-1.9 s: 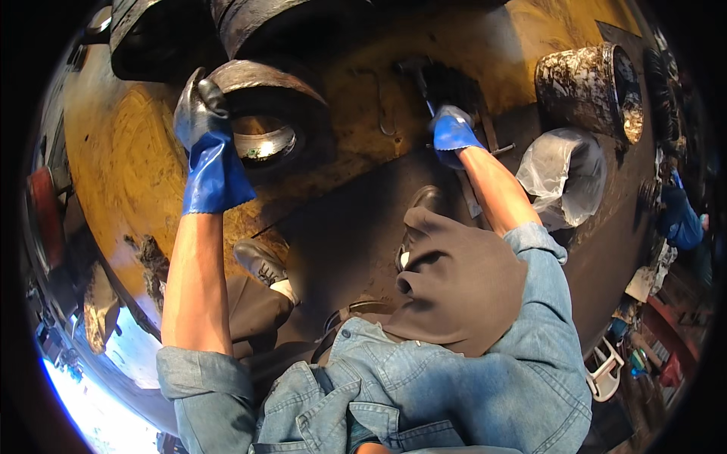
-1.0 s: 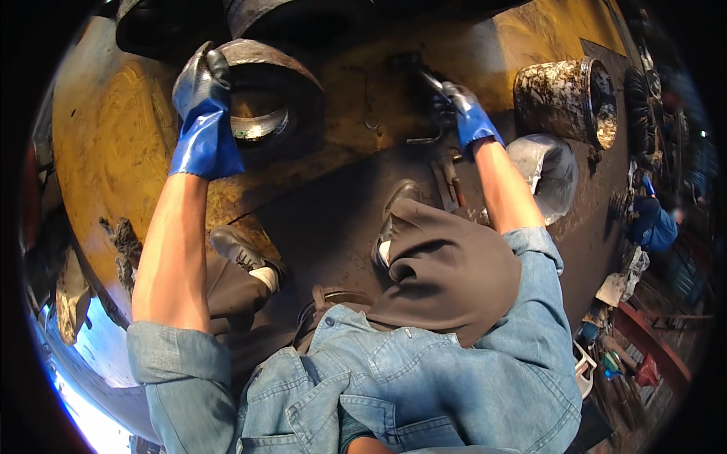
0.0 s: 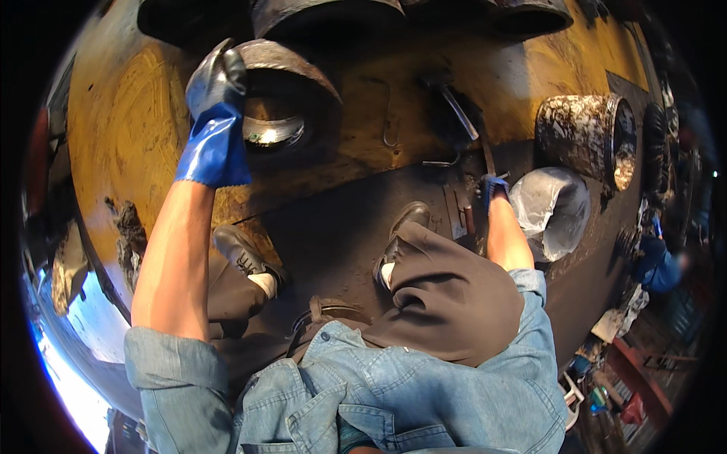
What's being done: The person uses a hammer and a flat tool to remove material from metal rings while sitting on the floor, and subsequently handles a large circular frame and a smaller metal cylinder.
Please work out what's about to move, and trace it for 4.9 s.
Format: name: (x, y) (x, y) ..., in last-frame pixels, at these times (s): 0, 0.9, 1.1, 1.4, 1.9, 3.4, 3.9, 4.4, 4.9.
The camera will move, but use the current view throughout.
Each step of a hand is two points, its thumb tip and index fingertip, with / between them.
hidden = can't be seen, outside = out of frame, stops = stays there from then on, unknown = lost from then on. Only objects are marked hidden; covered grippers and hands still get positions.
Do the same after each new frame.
metal hammer: (452, 102) (452, 102) (452, 102) (452, 102) (452, 102) (452, 102) (441, 94) (445, 96) (522, 59)
rusty short metal cylinder: (277, 96) (255, 109) stops
flat metal scraper with T-handle: (488, 159) (601, 87) (337, 90) (259, 151) (221, 143) (248, 141) (247, 145) (248, 148) (243, 138)
left hand: (227, 54)/(219, 47) (135, 98)/(136, 75) (114, 126)/(119, 94) (119, 139)/(117, 101) (199, 174)/(199, 121) (223, 165)/(228, 152) (222, 170)/(236, 150) (224, 171)/(235, 150) (220, 145)/(228, 143)
right hand: (476, 176)/(475, 177) (598, 152)/(578, 138) (402, 95)/(397, 87) (290, 144)/(294, 127) (255, 138)/(263, 126) (456, 103)/(470, 84) (452, 122)/(459, 118) (446, 107)/(455, 104) (518, 88)/(512, 98)

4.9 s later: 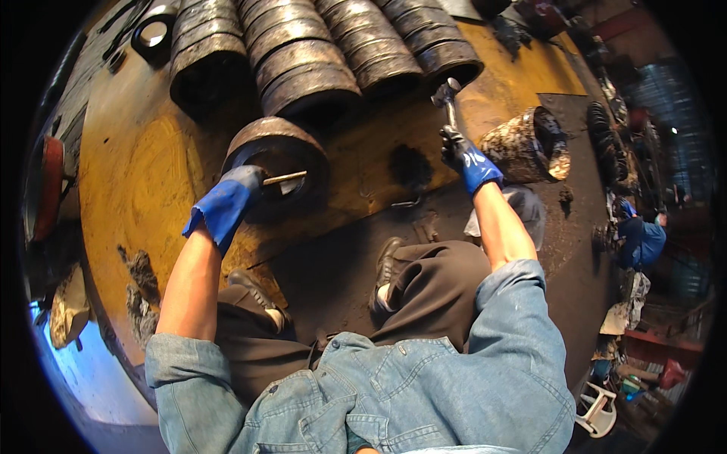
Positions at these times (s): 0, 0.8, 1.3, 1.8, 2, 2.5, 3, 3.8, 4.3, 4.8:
metal hammer: (450, 109) (311, 123) (282, 171) (293, 177) (299, 168) (306, 166) (304, 171) (311, 167) (305, 170) (306, 171)
left hand: (256, 182)/(261, 183) (263, 183)/(263, 178) (272, 188)/(268, 175) (261, 173)/(266, 168) (264, 177)/(266, 170) (266, 185)/(267, 176) (267, 184)/(266, 179) (260, 188)/(264, 182) (266, 186)/(264, 180) (264, 184)/(266, 181)
right hand: (450, 130)/(448, 138) (316, 186)/(314, 178) (297, 218)/(293, 214) (303, 217)/(303, 209) (307, 214)/(309, 203) (317, 205)/(323, 199) (321, 211)/(323, 201) stops

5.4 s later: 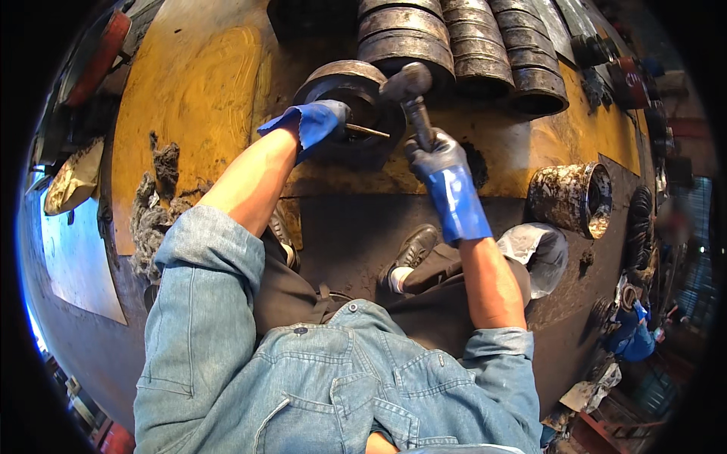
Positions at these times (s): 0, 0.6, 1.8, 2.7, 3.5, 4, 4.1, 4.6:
metal hammer: (415, 108) (510, 171) (496, 177) stops
rusty short metal cylinder: (350, 110) (350, 110) (351, 109) (355, 130) (346, 143) (338, 151) (338, 150) (345, 147)
flat metal scraper with T-handle: (354, 128) (349, 129) (342, 146) (338, 162) (336, 180) (329, 187) (329, 187) (341, 183)
left hand: (331, 125)/(334, 131) (334, 132)/(341, 128) (352, 52)/(345, 41) (350, 94)/(344, 80) (332, 96)/(329, 88) (336, 104)/(333, 93) (339, 110)/(339, 98) (330, 100)/(330, 97)
right hand: (412, 150)/(416, 145) (503, 178)/(504, 179) (351, 166)/(349, 166) (336, 206)/(341, 204) (338, 220)/(339, 219) (333, 223)/(334, 223) (334, 227)/(335, 227) (344, 204)/(341, 193)

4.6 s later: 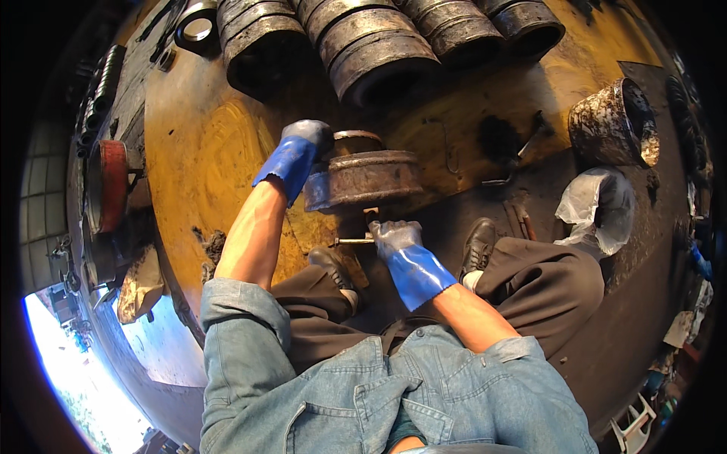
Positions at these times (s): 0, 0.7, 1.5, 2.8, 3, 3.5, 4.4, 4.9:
rusty short metal cylinder: (363, 180) (353, 192) stops
flat metal scraper with T-handle: (373, 219) (462, 201) (332, 111) (339, 152) (340, 159) (362, 161) (375, 158) (386, 154)
thin greasy black ring: (352, 140) (179, 83) (155, 162) (206, 109) (207, 120) (227, 127) (247, 150) (291, 154)
left hand: (325, 146)/(324, 141) (208, 137)/(222, 125) (239, 155)/(249, 139) (255, 158)/(263, 154) (248, 156)/(253, 153) (216, 146)/(227, 140) (183, 141)/(191, 119) (251, 138)/(255, 129)
right hand: (383, 239)/(377, 228) (490, 246)/(480, 213) (443, 148)/(396, 128) (398, 169)/(382, 180) (402, 170)/(385, 180) (427, 171)/(403, 181) (442, 164)/(429, 176) (443, 152)/(429, 159)

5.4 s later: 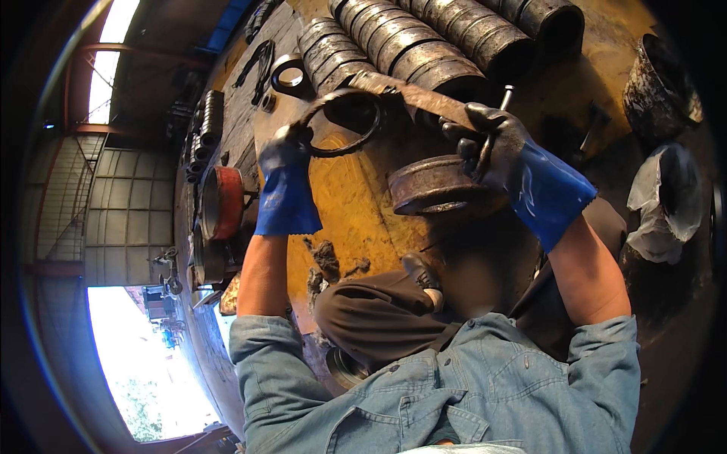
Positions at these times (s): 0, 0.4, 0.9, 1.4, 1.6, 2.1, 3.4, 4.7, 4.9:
flat metal scraper with T-handle: (423, 100) (427, 115) (417, 132) (431, 99) (420, 86) (379, 137) (419, 97) (419, 130) (423, 127)
thin greasy black ring: (340, 123) (312, 111) (339, 107) (370, 119) (368, 118) (355, 134) (344, 121) (325, 109) (323, 102)
left hand: (309, 152)/(309, 142) (320, 149)/(323, 143) (340, 145)/(346, 142) (358, 149)/(357, 149) (353, 152)/(351, 148) (338, 157)/(331, 151) (331, 153)/(327, 146) (323, 145)/(319, 139) (325, 141)/(322, 135)
right hand: (469, 108)/(451, 111) (459, 126)/(434, 134) (449, 139)/(424, 145) (466, 111)/(444, 115) (458, 118)/(443, 122) (448, 161)/(412, 146) (466, 122)/(455, 107) (448, 145)/(442, 148) (451, 144)/(444, 148)

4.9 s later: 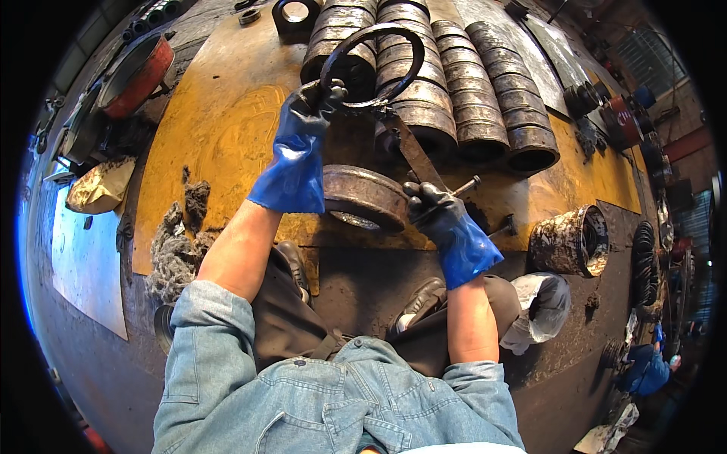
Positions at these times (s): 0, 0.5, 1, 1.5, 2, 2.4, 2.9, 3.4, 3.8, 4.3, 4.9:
flat metal scraper with T-handle: (415, 153) (404, 159) (421, 141) (574, 271) (530, 327) (522, 331) (518, 340) (519, 350) (520, 351) (540, 344) (421, 148)
thin greasy black ring: (371, 66) (367, 60) (321, 44) (296, 52) (294, 64) (300, 63) (304, 65) (296, 69) (308, 71) (323, 70) (348, 74)
left hand: (338, 96)/(337, 88) (339, 95)/(342, 88) (325, 99)/(329, 92) (311, 105)/(314, 99) (301, 106)/(304, 99) (311, 108)/(314, 102) (328, 110)/(331, 105) (323, 111)/(326, 106) (325, 119)/(329, 113) (319, 120)/(323, 113) (326, 110)/(329, 104)
right hand: (427, 182)/(417, 180) (415, 186)/(400, 179) (448, 182)/(429, 176) (565, 282)/(560, 275) (480, 355)/(486, 352) (477, 368)/(485, 362) (497, 362)/(502, 357) (515, 360)/(516, 357) (519, 369)/(516, 360) (537, 363)/(534, 352) (454, 170)/(428, 164)

